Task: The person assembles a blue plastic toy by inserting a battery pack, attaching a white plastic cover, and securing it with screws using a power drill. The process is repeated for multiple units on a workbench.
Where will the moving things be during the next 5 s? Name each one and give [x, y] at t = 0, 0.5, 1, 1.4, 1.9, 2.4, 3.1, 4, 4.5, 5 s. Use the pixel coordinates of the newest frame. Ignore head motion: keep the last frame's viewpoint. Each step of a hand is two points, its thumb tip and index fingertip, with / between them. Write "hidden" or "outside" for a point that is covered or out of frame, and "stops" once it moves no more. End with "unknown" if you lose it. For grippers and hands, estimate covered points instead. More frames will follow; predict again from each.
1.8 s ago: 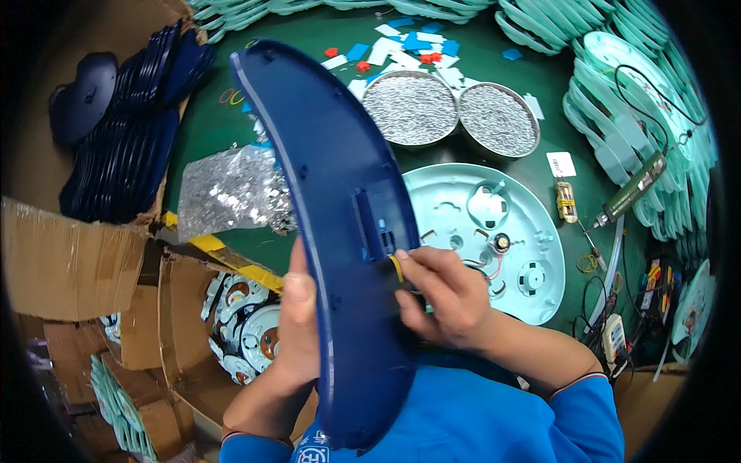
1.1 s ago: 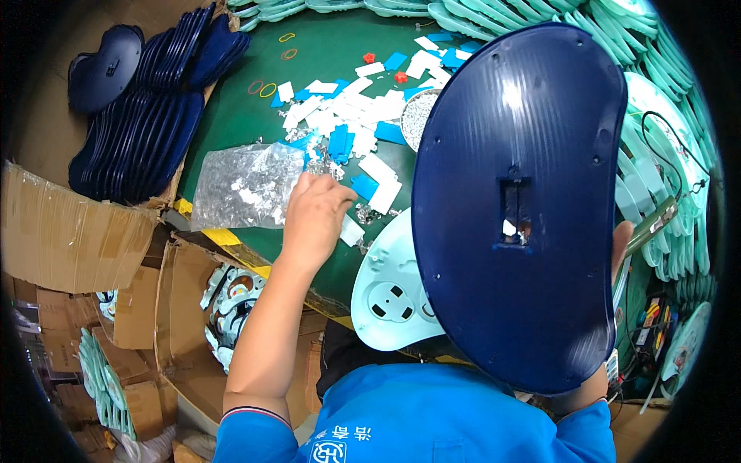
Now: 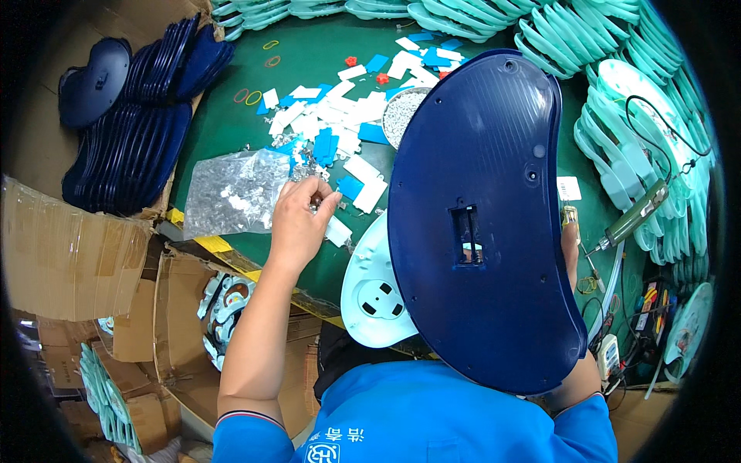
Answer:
dark blue plastic back panel: hidden hidden [461, 236] [466, 239] [462, 240] [525, 223] [482, 204] [447, 221] stops
yellow battery pack: [570, 218] [570, 218] [570, 218] [570, 218] [570, 218] [570, 218] [569, 215] [467, 199] stops
small metal battery contact: [316, 203] [358, 212] [417, 226] [449, 226] [434, 243] hidden hidden hidden hidden hidden
left hand: [336, 199]/[325, 201] [335, 202]/[340, 191] [397, 223]/[408, 214] [430, 230]/[448, 218] [428, 250]/[373, 137] [477, 201]/[464, 115] [445, 281]/[484, 227] [436, 316]/[453, 317] [441, 317]/[453, 329] [444, 323]/[458, 340]

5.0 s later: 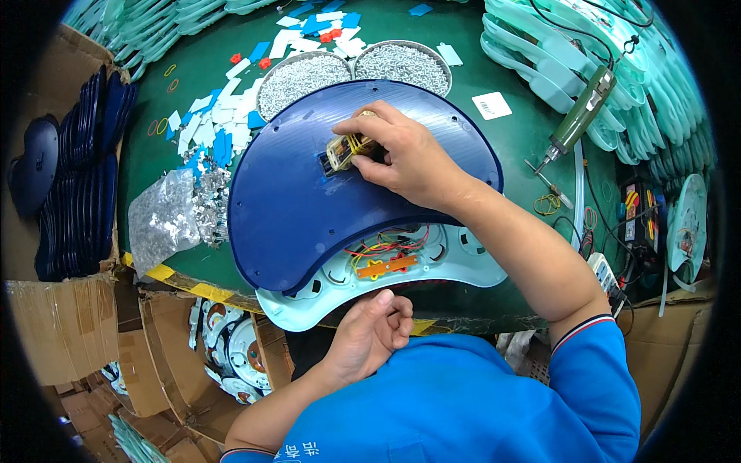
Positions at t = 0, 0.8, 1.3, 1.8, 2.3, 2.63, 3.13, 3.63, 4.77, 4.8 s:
dark blue plastic back panel: [344, 179] [344, 179] [360, 168] [377, 220] [382, 215] [383, 217] [385, 216] [379, 211] stops
yellow battery pack: [348, 149] [347, 151] [493, 117] [492, 130] stops
left hand: [378, 288]/[404, 304] [406, 304]/[428, 302] [252, 215]/[226, 189] [270, 234]/[243, 236] [299, 187]/[270, 187] [319, 169]/[290, 163] [312, 171]/[294, 166] [252, 167]/[262, 147] [368, 248]/[381, 220] [375, 253]/[388, 222]
right hand: [357, 160]/[342, 132] [357, 163]/[340, 132] [488, 122]/[504, 116] [470, 191]/[493, 159] [430, 179]/[469, 154] [407, 138]/[445, 141] [397, 134]/[419, 126] [385, 180]/[369, 147] [423, 238]/[414, 208] [423, 242]/[414, 211]

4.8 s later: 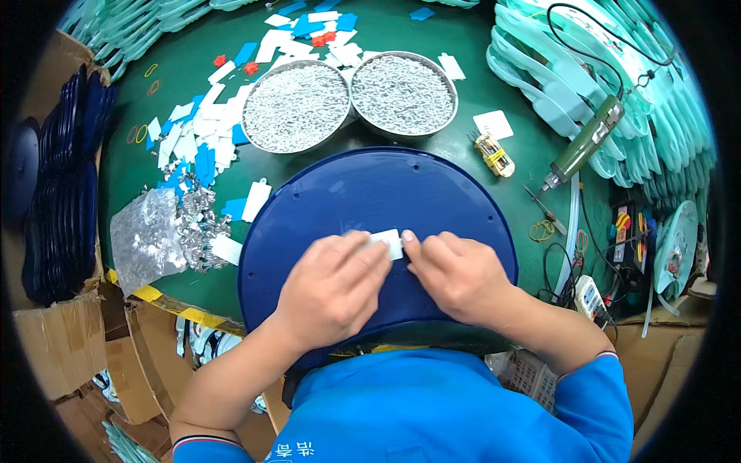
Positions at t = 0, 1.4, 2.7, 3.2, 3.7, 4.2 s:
green electric screwdriver: [587, 140] [617, 154] [574, 302] [585, 338] [562, 315] [535, 322]
left hand: [370, 286]/[384, 257] [398, 185]/[404, 178] [384, 299]/[395, 272] [406, 335]/[412, 316] [396, 331]/[401, 316] [371, 305]/[369, 293]
right hand: [419, 274]/[411, 243] [644, 203]/[603, 124] [599, 384]/[553, 261] [566, 443]/[528, 295] [530, 418]/[450, 244] [545, 435]/[454, 261]

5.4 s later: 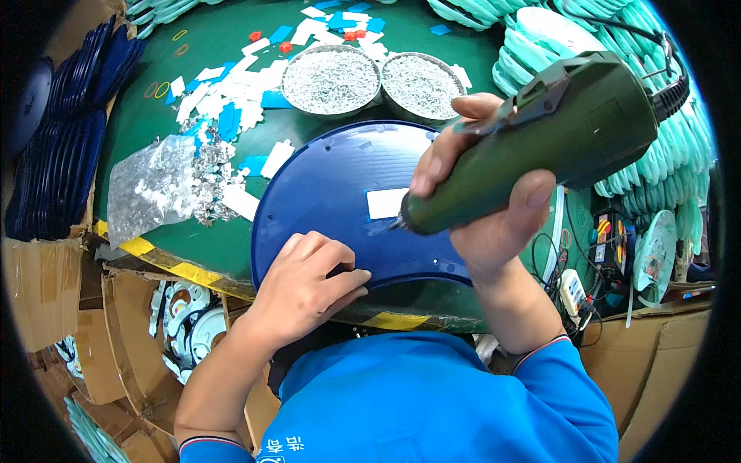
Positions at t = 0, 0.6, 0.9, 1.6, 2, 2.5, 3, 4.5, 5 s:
green electric screwdriver: [533, 145] [573, 143] [567, 121] [563, 100] [573, 93] [539, 74] [565, 105] [601, 145] [630, 222]
left hand: [358, 294]/[364, 278] [402, 218]/[408, 199] [405, 209]/[403, 196] [340, 118]/[340, 107] [332, 100]/[331, 94] [403, 153]/[400, 146] [408, 185]/[410, 173] [468, 207]/[469, 195] [488, 269]/[485, 249]
right hand: [555, 188]/[437, 100] [611, 190]/[487, 99] [606, 165]/[481, 86] [585, 125]/[486, 72] [599, 113]/[515, 63] [517, 83]/[476, 61] [588, 133]/[489, 75] [603, 168]/[537, 125] [646, 259]/[581, 191]

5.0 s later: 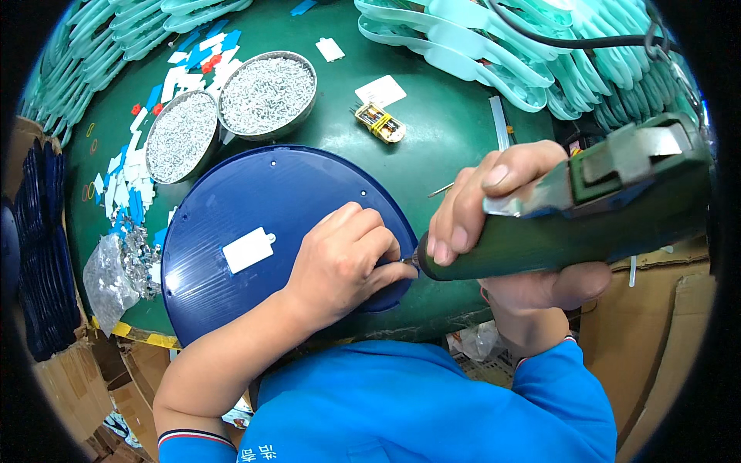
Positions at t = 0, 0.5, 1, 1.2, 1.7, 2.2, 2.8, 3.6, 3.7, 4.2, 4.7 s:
green electric screwdriver: [573, 208] [502, 135] [422, 50] [330, 39] [167, 84] [196, 98] [173, 103] [106, 225] [104, 229] [131, 204] [128, 211]
left hand: [401, 276]/[381, 259] [353, 211]/[347, 206] [261, 103]/[257, 97] [245, 165]/[240, 157] [200, 223]/[180, 214] [224, 232]/[212, 222] [188, 141]/[186, 143] [182, 293]/[172, 285] [184, 296]/[172, 291] [194, 302]/[183, 302] [190, 306]/[173, 293]
right hand: [610, 295]/[460, 165] [526, 243]/[370, 153] [352, 85]/[283, 58] [183, 104]/[245, 21] [78, 215]/[120, 121] [107, 235]/[128, 152] [99, 199]/[135, 136] [64, 312]/[85, 222] [66, 322]/[84, 228] [91, 325]/[101, 239] [93, 329]/[99, 243]

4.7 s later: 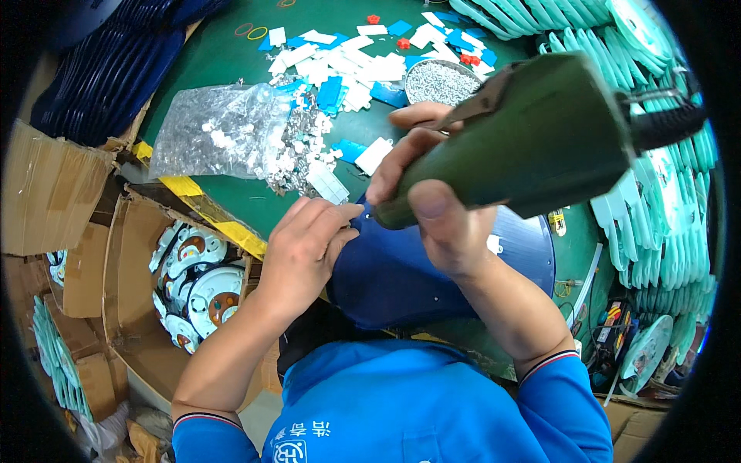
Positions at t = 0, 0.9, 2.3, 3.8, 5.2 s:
yellow battery pack: [557, 222] [557, 222] [557, 222] [555, 196] hidden
green electric screwdriver: [509, 148] [472, 242] [601, 245] hidden hidden
left hand: [352, 236]/[359, 213] [358, 297]/[337, 260] [121, 259]/[116, 254] [167, 29]/[165, 12] outside
right hand: [416, 205]/[396, 107] [381, 354]/[325, 215] unknown

